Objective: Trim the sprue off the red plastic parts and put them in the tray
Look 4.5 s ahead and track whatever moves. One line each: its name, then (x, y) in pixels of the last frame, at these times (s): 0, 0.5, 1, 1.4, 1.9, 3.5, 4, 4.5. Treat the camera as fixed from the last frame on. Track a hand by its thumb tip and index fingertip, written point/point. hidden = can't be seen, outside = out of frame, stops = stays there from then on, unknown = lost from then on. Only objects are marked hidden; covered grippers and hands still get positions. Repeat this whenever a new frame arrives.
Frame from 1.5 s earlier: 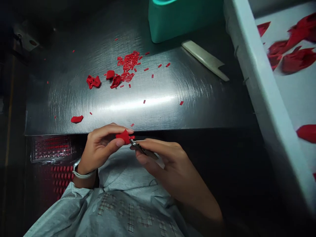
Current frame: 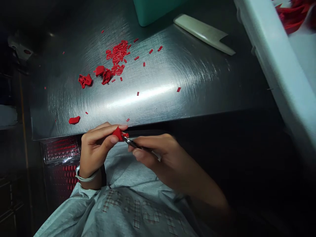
metal cutters with cream handles: (136, 145) (134, 151) (132, 151) (132, 148) (131, 141) (135, 150) (137, 153) (134, 146)
red plastic part: (118, 134) (117, 140) (117, 142) (116, 140) (115, 134) hidden hidden (110, 140)
left hand: (114, 134)/(125, 126) (115, 139)/(120, 135) (116, 140)/(121, 139) (110, 140)/(120, 135) (107, 134)/(119, 129) unknown
right hand: (126, 146)/(141, 164) (127, 155)/(132, 151) (128, 153)/(135, 160) (126, 152)/(129, 151) (126, 142)/(131, 148) (138, 151)/(138, 140) (137, 157)/(141, 148) (138, 144)/(144, 144)

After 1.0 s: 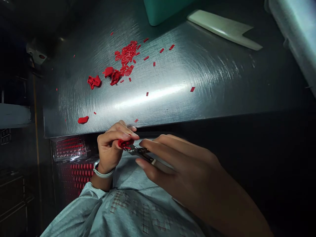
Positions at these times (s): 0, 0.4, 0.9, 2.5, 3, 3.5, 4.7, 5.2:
metal cutters with cream handles: (141, 153) (141, 149) (139, 143) (144, 152) (145, 155) (143, 147) (128, 144) (127, 145)
red plastic part: (125, 143) (123, 141) (121, 134) hidden hidden (116, 139) (100, 136) (100, 138)
left hand: (125, 140)/(130, 139) (119, 140)/(128, 135) (115, 134)/(128, 130) unknown
right hand: (137, 154)/(144, 162) (134, 152)/(138, 153) (134, 143)/(139, 149) (147, 152)/(147, 141) (146, 159)/(150, 150) (147, 145)/(154, 146) (125, 145)/(130, 146) (128, 144)/(134, 148)

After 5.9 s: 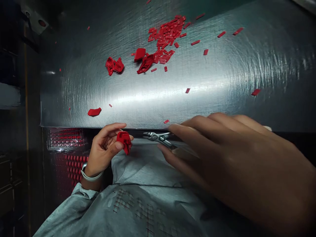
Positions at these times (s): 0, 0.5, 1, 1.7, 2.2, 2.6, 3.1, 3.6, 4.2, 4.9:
metal cutters with cream handles: (162, 139) (156, 150) (156, 151) (177, 141) (184, 143) (192, 147) (180, 154) (185, 160) (199, 171) (206, 164)
red plastic part: (124, 141) (123, 144) (130, 151) (85, 118) (82, 118) stops
red plastic part: (110, 66) (110, 66) (110, 66) (110, 66) (109, 68) (117, 99) (154, 138) (153, 153) (162, 157) (174, 147)
left hand: (121, 141)/(123, 125) (123, 151)/(120, 137) (132, 160)/(120, 150) (84, 113)/(83, 116) (109, 83)/(114, 65) (116, 107)/(134, 92) (146, 144)/(175, 133) (162, 164)/(171, 147) (168, 167)/(173, 148) (185, 172)/(191, 135)
right hand: (167, 142)/(170, 138) (156, 151)/(161, 143) (167, 153)/(167, 142) (177, 149)/(176, 133) (182, 147)/(186, 134) (185, 147)/(187, 137) (177, 155)/(176, 141) (177, 163)/(170, 155) (186, 169)/(176, 161) (189, 162)/(190, 158)

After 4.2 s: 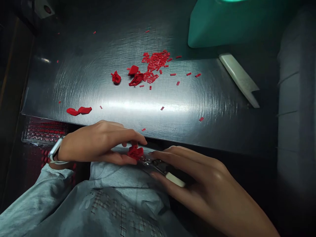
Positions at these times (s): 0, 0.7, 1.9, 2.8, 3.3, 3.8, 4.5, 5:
metal cutters with cream handles: (158, 167) (163, 162) (151, 154) (148, 146) (149, 143) (148, 140) (154, 164) (151, 163)
red plastic part: (135, 153) (144, 146) (138, 140) (136, 133) (138, 132) (137, 131) hidden hidden
left hand: (138, 162)/(144, 148) (148, 165)/(157, 139) (142, 153)/(138, 135) (146, 138)/(135, 132) (149, 137)/(135, 133) (142, 135)/(134, 129) unknown
right hand: (150, 165)/(145, 159) (153, 159)/(154, 157) (146, 162)/(138, 151) (148, 147)/(147, 165) (149, 142)/(156, 169) (152, 139)/(157, 164) (157, 167)/(155, 161) (156, 166)/(155, 153)

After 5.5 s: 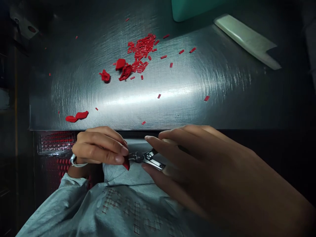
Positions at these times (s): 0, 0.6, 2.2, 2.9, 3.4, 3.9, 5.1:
metal cutters with cream handles: (148, 158) (147, 157) (147, 155) (159, 149) (156, 148) (159, 155) (148, 151)
red plastic part: hidden (125, 157) (125, 154) (67, 121) (62, 120) stops
red plastic part: (105, 76) (105, 76) (105, 76) (105, 76) (105, 76) (108, 80) (134, 138)
right hand: (150, 158)/(149, 147) (141, 159)/(150, 155) (142, 153)/(166, 168) (156, 151)/(158, 146) (155, 152)/(154, 143) (154, 157)/(154, 148) (136, 152)/(130, 150)

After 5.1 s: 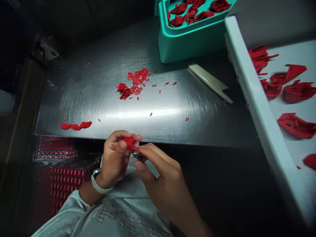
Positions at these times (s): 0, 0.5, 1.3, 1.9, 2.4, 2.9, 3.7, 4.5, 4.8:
metal cutters with cream handles: (140, 156) (144, 158) (142, 163) (143, 165) (140, 155) (138, 159) (143, 164) stops
red plastic part: (129, 143) (131, 146) (132, 151) (134, 154) (132, 146) (118, 148) (120, 160) (123, 157) (126, 154)
left hand: (125, 140)/(130, 136) (128, 146)/(133, 142) (128, 148)/(130, 151) (130, 155)/(132, 151) (126, 147)/(130, 144) (119, 152)/(113, 149) (119, 168)/(103, 140) (115, 159)/(112, 129) (118, 159)/(122, 129)
right hand: (131, 156)/(126, 155) (135, 157)/(131, 156) (136, 165)/(136, 163) (139, 164)/(141, 173) (136, 155)/(143, 172) (130, 159)/(136, 162) (136, 165)/(143, 159) (134, 166)/(148, 167) (134, 166)/(147, 165)

